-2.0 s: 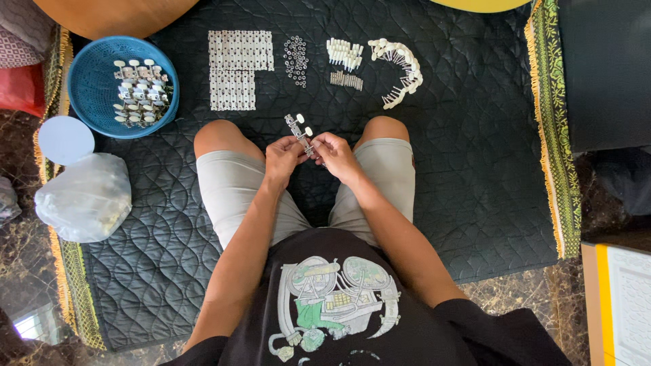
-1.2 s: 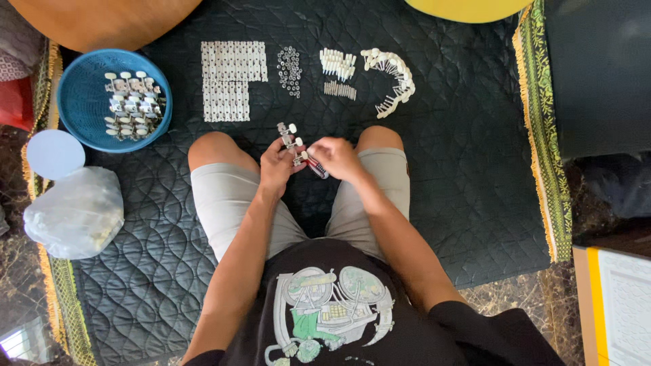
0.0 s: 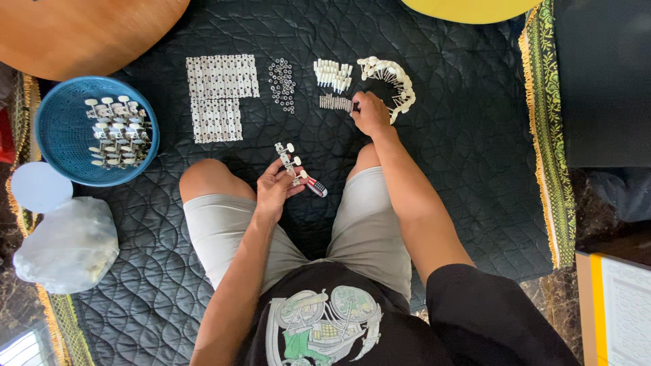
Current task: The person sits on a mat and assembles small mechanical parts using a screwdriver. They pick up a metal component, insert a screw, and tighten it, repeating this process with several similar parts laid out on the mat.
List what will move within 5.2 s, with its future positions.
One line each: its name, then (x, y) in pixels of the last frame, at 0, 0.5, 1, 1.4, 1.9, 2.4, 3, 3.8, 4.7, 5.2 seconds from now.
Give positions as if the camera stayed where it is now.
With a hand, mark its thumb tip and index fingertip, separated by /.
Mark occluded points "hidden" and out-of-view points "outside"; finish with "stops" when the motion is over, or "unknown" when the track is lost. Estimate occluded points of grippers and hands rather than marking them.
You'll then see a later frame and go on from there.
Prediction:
metal guitar tuner strip with three white knobs: (289, 164) (286, 162) (286, 163) (286, 164) (285, 166) (285, 169) (278, 167) (291, 169) (297, 185) (296, 189)
small metal tuner post: (355, 106) (353, 116) (312, 167) (304, 176) hidden hidden hidden hidden hidden hidden
left hand: (292, 172)/(289, 157) (289, 170)/(287, 155) (290, 171)/(286, 157) (290, 171)/(285, 157) (289, 174)/(285, 160) (290, 177)/(286, 162) (283, 173)/(278, 163) (269, 171)/(291, 174) (311, 195)/(304, 184) (305, 193)/(304, 199)
right hand: (354, 114)/(354, 103) (354, 115)/(353, 114) (318, 169)/(314, 162) (302, 175)/(300, 169) (300, 175)/(298, 170) (298, 180)/(294, 173) (298, 176)/(293, 167) (313, 160)/(306, 163) (308, 172)/(309, 177) (303, 182)/(305, 186)

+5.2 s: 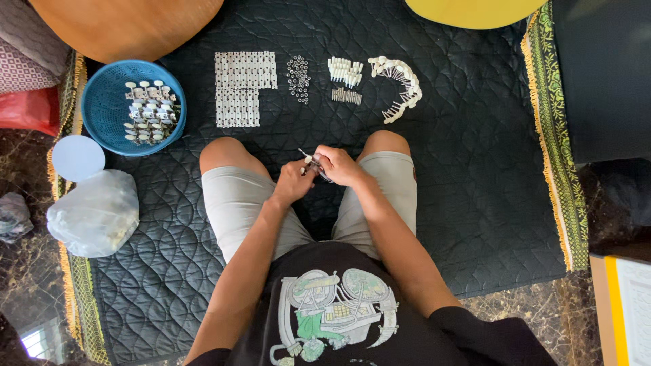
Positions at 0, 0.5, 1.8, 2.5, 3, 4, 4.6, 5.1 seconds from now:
metal guitar tuner strip with three white knobs: (309, 164) (306, 161) (296, 156) stops
small round metal gear: hidden hidden (305, 100) (313, 143) (308, 151) (305, 154) hidden hidden
left hand: (318, 169)/(316, 174) (311, 165)/(314, 167) (296, 150)/(299, 146) (302, 150)/(303, 144) (302, 156)/(305, 151) stops
right hand: (316, 157)/(318, 162) (311, 153)/(310, 158) (306, 100)/(308, 98) (312, 141)/(311, 139) (306, 151)/(304, 149) (303, 154)/(302, 155) (304, 155)/(303, 156) (305, 153)/(305, 151)

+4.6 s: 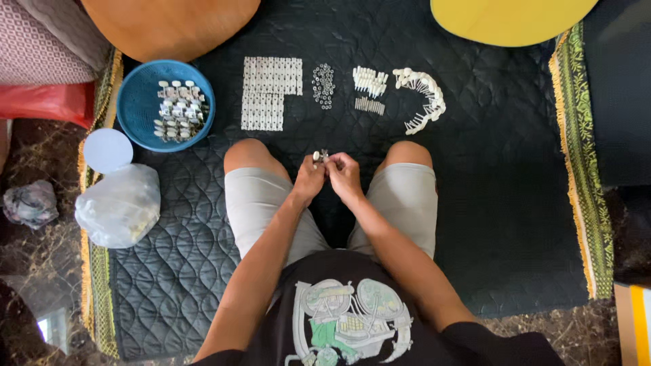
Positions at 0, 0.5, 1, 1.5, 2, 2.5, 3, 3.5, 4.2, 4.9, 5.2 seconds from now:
metal guitar tuner strip with three white knobs: (320, 160) (320, 159) (320, 161) (320, 173) (320, 173) (319, 173) (320, 170) (319, 170) (319, 169) (318, 160) (318, 159)
screwdriver with stars-and-stripes handle: hidden hidden hidden hidden hidden (335, 170) (335, 161) (348, 163) (343, 169) stops
right hand: (325, 161)/(324, 161) (326, 159)/(326, 156) (327, 162)/(326, 159) (327, 160)/(327, 160) (328, 156)/(327, 157) (337, 174)/(343, 168) (336, 171)/(343, 166) (347, 171)/(351, 158) (345, 177)/(345, 166) stops

